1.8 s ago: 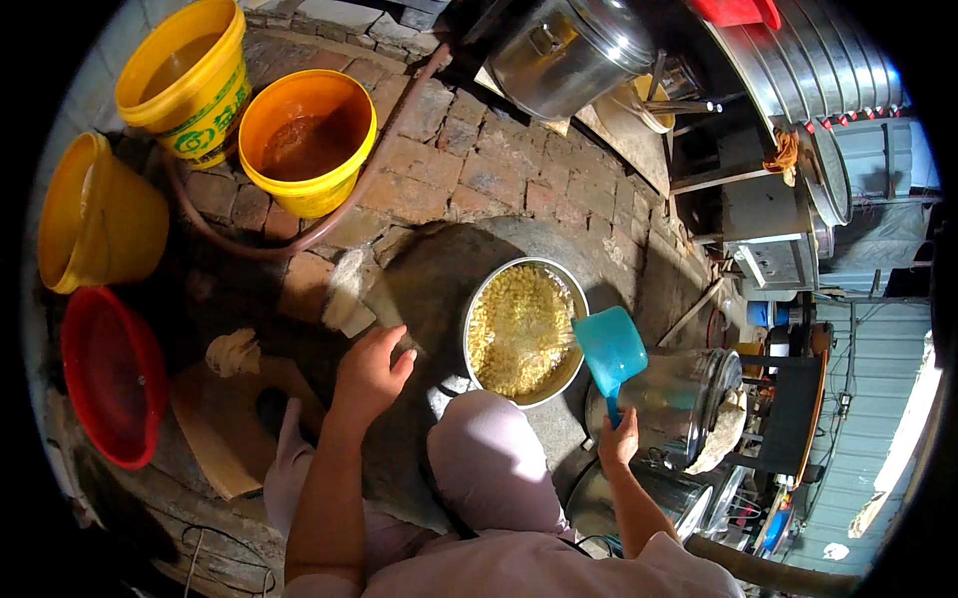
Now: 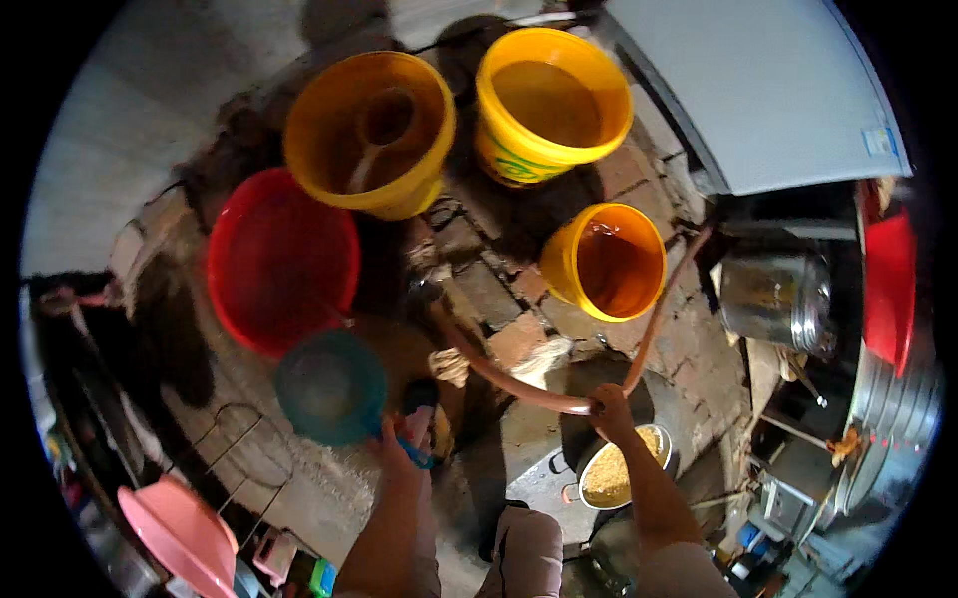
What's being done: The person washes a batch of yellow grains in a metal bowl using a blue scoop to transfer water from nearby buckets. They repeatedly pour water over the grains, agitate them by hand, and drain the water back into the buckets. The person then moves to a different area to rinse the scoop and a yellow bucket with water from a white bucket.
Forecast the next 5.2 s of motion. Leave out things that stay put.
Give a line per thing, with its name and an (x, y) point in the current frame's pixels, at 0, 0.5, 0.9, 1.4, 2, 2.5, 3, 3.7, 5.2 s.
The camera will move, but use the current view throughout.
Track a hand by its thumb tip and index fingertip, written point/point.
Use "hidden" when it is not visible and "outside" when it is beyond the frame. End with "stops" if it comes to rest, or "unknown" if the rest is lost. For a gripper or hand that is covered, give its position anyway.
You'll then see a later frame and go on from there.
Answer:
blue plastic water scoop: (335, 390) (340, 374) (281, 388) (265, 405) (276, 459) (323, 466) (372, 467) (368, 464) (301, 452)
brown rubber hose: (551, 401) (526, 382) (498, 335) (498, 335) (498, 335) (498, 335) (517, 330) (475, 371) (481, 362)
left hand: (388, 417)/(389, 416) (399, 373)/(400, 358) (337, 397)/(338, 389) (342, 433)/(346, 422) (334, 483)/(345, 483) (375, 484)/(397, 494) (431, 499)/(429, 505) (422, 488)/(419, 493) (378, 495)/(383, 487)
right hand: (594, 405)/(594, 403) (571, 379)/(566, 371) (424, 425)/(422, 401) (414, 495)/(396, 458) (560, 380)/(552, 366) (576, 395)/(572, 386) (482, 343)/(475, 337) (503, 379)/(498, 375) (417, 560)/(393, 518)

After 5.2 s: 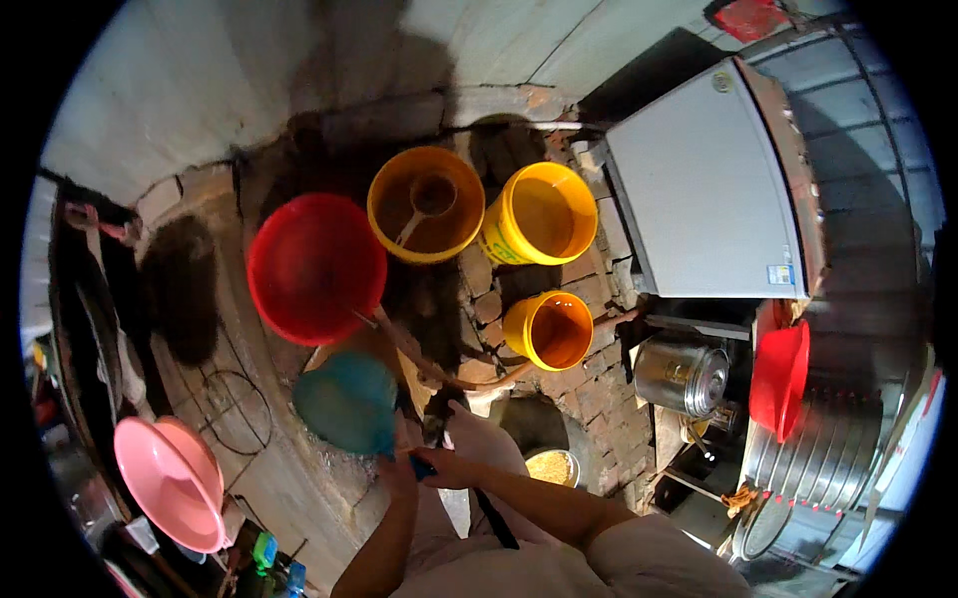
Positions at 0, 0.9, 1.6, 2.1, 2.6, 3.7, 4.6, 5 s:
blue plastic water scoop: (350, 405) (568, 223) (531, 217) (539, 208) (556, 202) (486, 183) (533, 215) (563, 219)
beige plastic water scoop: (430, 199) (430, 199) (429, 199) (425, 208) (424, 209) (409, 216) (418, 178) (408, 197)
left hand: (398, 440)/(393, 441) (350, 520)/(341, 522) (415, 250)/(412, 245) (412, 245)/(411, 239) (415, 232)/(411, 221) (413, 232)/(408, 231) (414, 227)/(415, 210) (412, 234)/(409, 216)
right hand: (423, 482)/(411, 453) (572, 257)/(574, 257) (521, 248)/(530, 248) (547, 234)/(541, 244) (563, 238)/(558, 249) (526, 238)/(527, 216) (534, 242)/(536, 250) (573, 257)/(570, 265)

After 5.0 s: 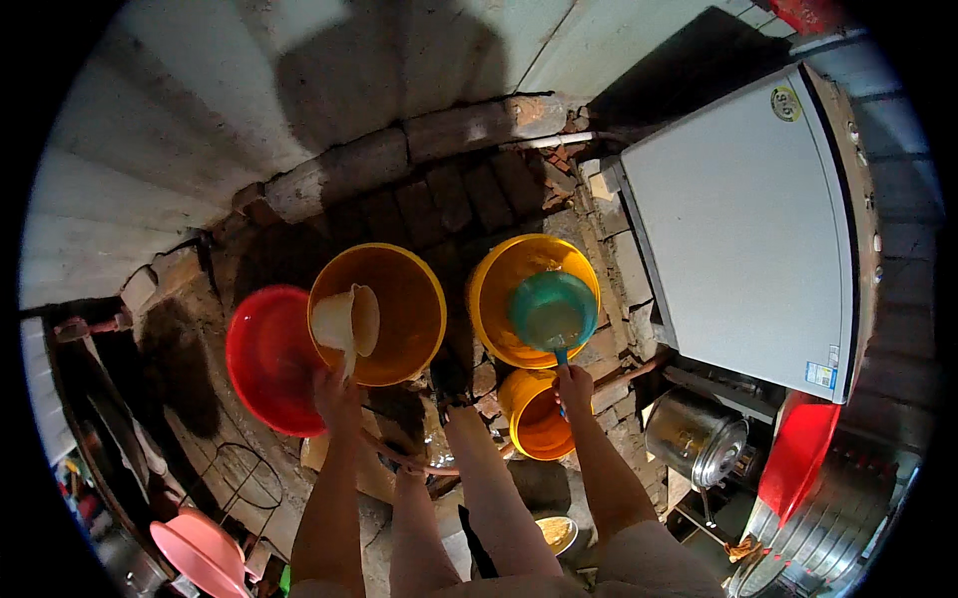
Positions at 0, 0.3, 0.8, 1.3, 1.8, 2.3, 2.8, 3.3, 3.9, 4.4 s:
blue plastic water scoop: (552, 312) (532, 320) (440, 310) (356, 338) (289, 462) (309, 533) (305, 563) (284, 581) (309, 594) outside
large yellow bucket with green print: (530, 299) (530, 299) (530, 299) (530, 299) (532, 296) (535, 299) (532, 300) (525, 316) (565, 386) (494, 448)
beige plastic water scoop: (347, 321) (347, 330) (359, 325) (364, 319) (369, 313) (369, 313) (369, 313) (369, 313) (369, 313) hidden
left hand: (350, 382)/(343, 360) (350, 374)/(338, 357) (355, 368)/(349, 353) (398, 402)/(395, 387) (322, 498)/(313, 494) (339, 562)/(329, 566) (338, 593)/(344, 595) outside outside outside
right hand: (561, 367)/(557, 375) (551, 387)/(552, 390) (475, 392)/(480, 372) (411, 422)/(403, 392) (467, 302)/(468, 298) (489, 318)/(487, 314) (574, 335)/(584, 325) (555, 361)/(559, 347) (636, 424)/(637, 404) (595, 526)/(634, 512)

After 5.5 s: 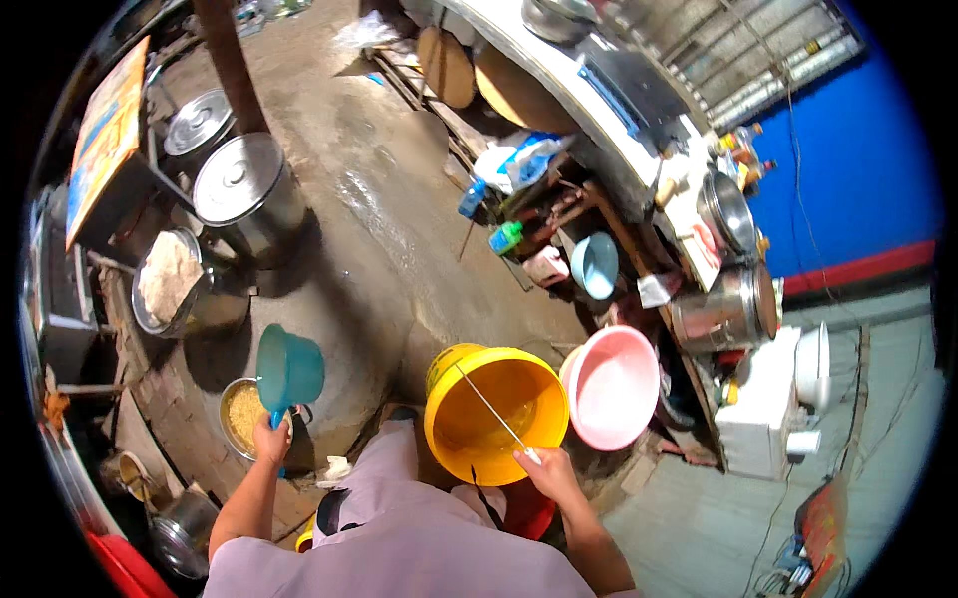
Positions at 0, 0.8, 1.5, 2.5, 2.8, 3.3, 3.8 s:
blue plastic water scoop: (289, 371) (318, 399) (316, 199) (267, 6) (207, 7) (126, 50) hidden
large yellow bucket with green print: (494, 414) (472, 273) (445, 134) (323, 41) (308, 30) (294, 2) (248, 2)
left hand: (284, 425)/(282, 422) (359, 443)/(358, 449) (331, 230)/(324, 237) (278, 10)/(276, 17) (230, 3)/(231, 4) (150, 37)/(152, 39) (121, 41)/(125, 41)
right hand: (519, 453)/(535, 468) (480, 268)/(495, 281) (452, 120)/(464, 127) (316, 32)/(332, 33) (308, 21)/(318, 17) outside (240, 1)/(244, 2)

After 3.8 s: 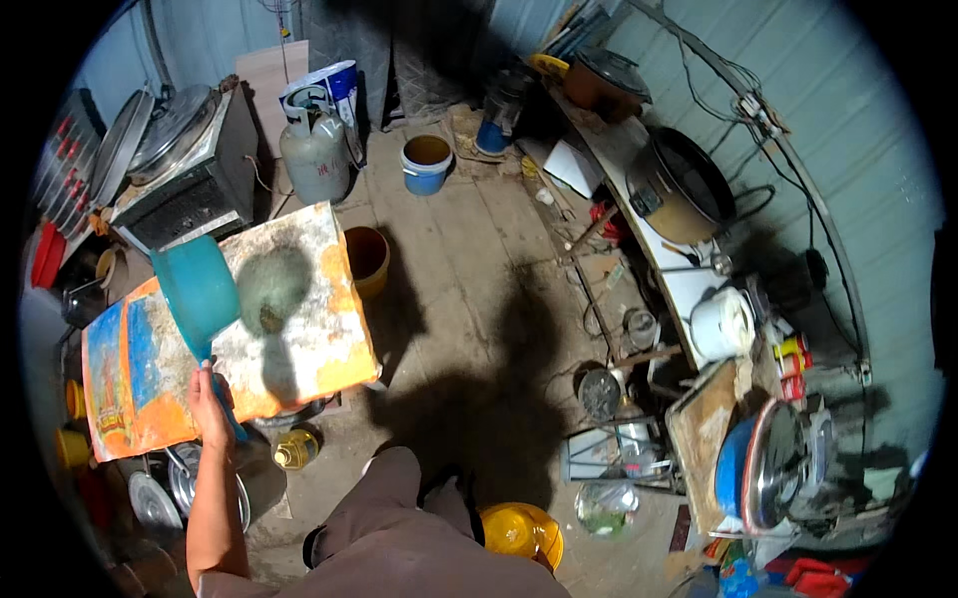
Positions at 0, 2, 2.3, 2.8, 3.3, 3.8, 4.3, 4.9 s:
blue plastic water scoop: (198, 296) (433, 188) (439, 179) (431, 204) (426, 219) (426, 219) (434, 201) (451, 141)
large yellow bucket with green print: (518, 538) (430, 198) stops
left hand: (204, 362)/(213, 373) (471, 189)/(455, 197) (491, 180)/(467, 185) (502, 271)/(488, 284) (496, 275)/(489, 286) (494, 270)/(488, 280) stops
right hand: (522, 528)/(523, 531) (472, 185)/(476, 194) (466, 187)/(467, 192) (456, 209)/(456, 208) (445, 225)/(448, 227) (450, 222)/(456, 225) (462, 200)/(467, 205) (473, 146)/(476, 149)

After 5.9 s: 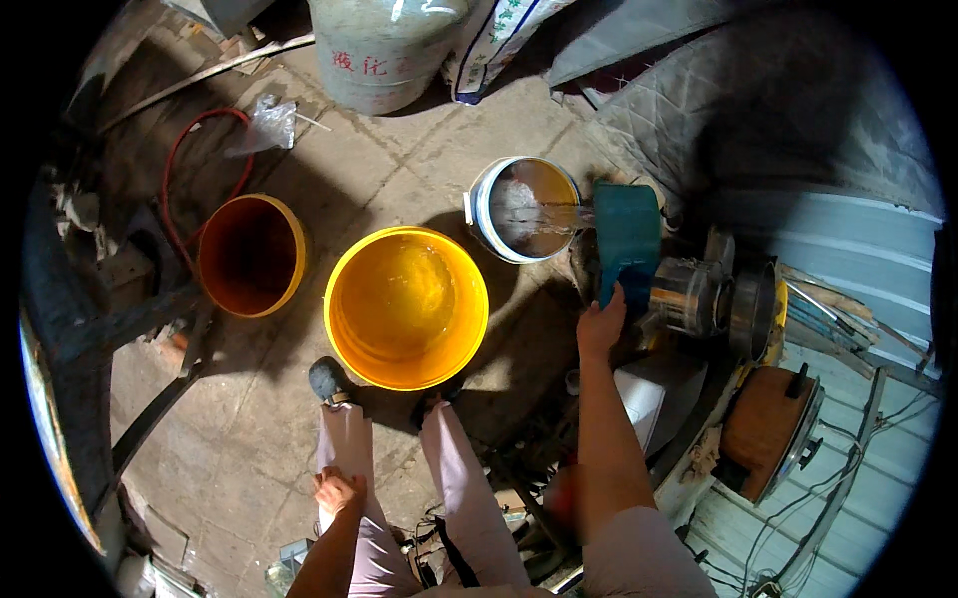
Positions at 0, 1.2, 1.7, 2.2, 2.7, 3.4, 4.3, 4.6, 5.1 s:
blue plastic water scoop: (624, 232) (400, 282) (405, 296) (509, 288) (591, 251) (610, 231) (388, 293) (399, 305) (522, 292)
right hand: (598, 301)/(616, 287) (401, 324)/(407, 332) (424, 353)/(423, 367) (527, 364)/(517, 374) (589, 283)/(587, 295) (576, 309)/(597, 291) (402, 330)/(407, 331) (427, 360)/(422, 361) (543, 376)/(534, 372)

